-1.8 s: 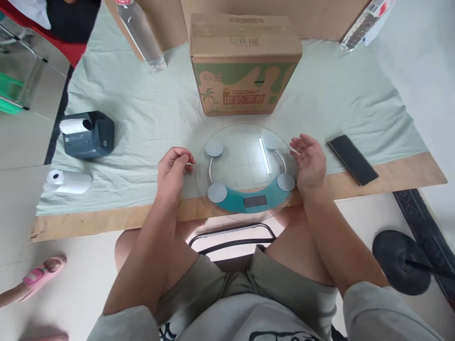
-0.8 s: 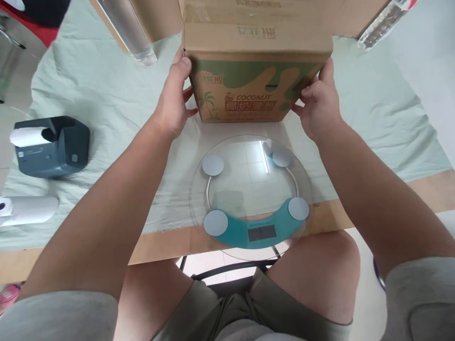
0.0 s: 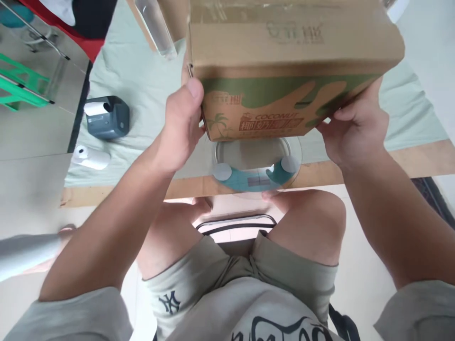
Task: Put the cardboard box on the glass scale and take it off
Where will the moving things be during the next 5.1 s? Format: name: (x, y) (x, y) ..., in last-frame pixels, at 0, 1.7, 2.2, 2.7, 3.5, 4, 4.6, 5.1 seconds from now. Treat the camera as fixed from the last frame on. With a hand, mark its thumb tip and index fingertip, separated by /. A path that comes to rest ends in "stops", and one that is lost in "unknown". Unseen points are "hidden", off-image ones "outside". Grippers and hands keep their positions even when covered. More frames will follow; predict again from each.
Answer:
brown cardboard box with green print: (281, 64) (283, 117) (283, 117) (283, 117) (250, 35) (251, 50) stops
right hand: (338, 123)/(347, 78) (379, 218)/(360, 199) unknown

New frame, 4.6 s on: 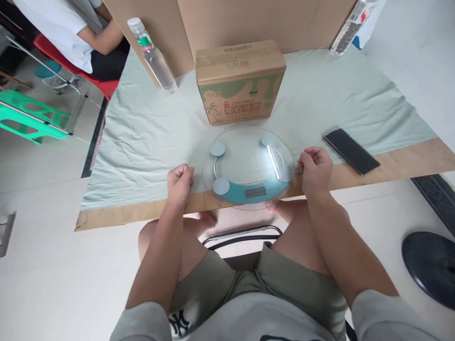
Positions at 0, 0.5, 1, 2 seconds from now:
left hand: (194, 171)/(186, 183) (197, 174)/(186, 185) (198, 174)/(187, 185) (198, 98)/(203, 81)
right hand: (301, 156)/(304, 154) (295, 151)/(301, 149) (299, 149)/(306, 146) (280, 78)/(271, 81)

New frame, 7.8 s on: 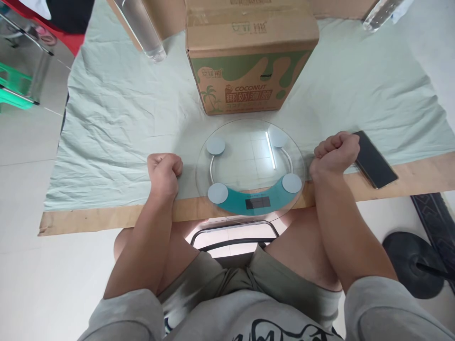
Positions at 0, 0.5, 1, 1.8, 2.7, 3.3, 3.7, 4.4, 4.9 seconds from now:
brown cardboard box with green print: (249, 54) (249, 54) (248, 63) (287, 91) (282, 153) (278, 136) (278, 136) (278, 136) (281, 133)
left hand: (180, 162)/(161, 174) (175, 156)/(152, 167) (188, 72)/(194, 57) (172, 96)/(215, 118) (189, 240)/(216, 177) (159, 171)/(176, 164) (197, 185)/(197, 166) (207, 218)/(185, 159) (224, 204)/(208, 164)
right hand: (336, 141)/(341, 151) (329, 122)/(344, 119) (291, 91)/(296, 60) (343, 155)/(349, 109) (321, 190)/(331, 172) (343, 158)/(335, 170) (319, 164)/(297, 155) (347, 192)/(338, 157) (305, 188)/(326, 159)

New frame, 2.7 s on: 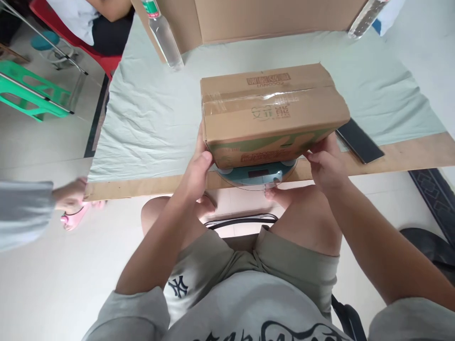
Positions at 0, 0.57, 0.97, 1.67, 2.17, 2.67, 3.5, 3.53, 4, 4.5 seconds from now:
brown cardboard box with green print: (270, 116) (270, 112) (270, 112) (270, 112) (273, 110) (273, 107) (262, 47) (261, 44) (251, 57) (252, 55)
left hand: (207, 150)/(223, 134) (180, 141)/(191, 141) (208, 154)/(207, 143) (216, 173)/(200, 129) (229, 165)/(216, 136) (227, 158)/(218, 136) (223, 82)/(215, 64) (223, 80)/(215, 59) (223, 67)/(217, 55) (214, 71)/(207, 60)
right hand: (306, 151)/(313, 135) (327, 131)/(323, 143) (305, 134)/(290, 133) (324, 147)/(317, 124) (295, 153)/(310, 129) (292, 155)/(312, 128) (283, 82)/(299, 55) (281, 78)/(296, 51) (264, 73)/(277, 55) (267, 83)/(282, 62)

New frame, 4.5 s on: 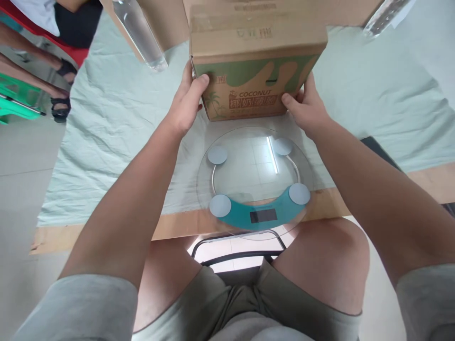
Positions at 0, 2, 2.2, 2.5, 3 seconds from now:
brown cardboard box with green print: (256, 59) (255, 60) (256, 60) (275, 37) (302, 152)
right hand: (276, 96)/(295, 68) (302, 101)/(311, 64) (293, 100)/(295, 60) (319, 91)/(335, 43) (372, 219)/(382, 167)

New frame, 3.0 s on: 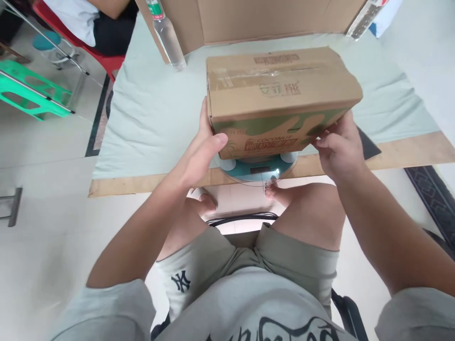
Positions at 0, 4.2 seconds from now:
brown cardboard box with green print: (277, 104) (250, 59)
left hand: (226, 128)/(224, 118) (203, 81)/(205, 87)
right hand: (320, 143)/(323, 110) (297, 77)/(299, 68)

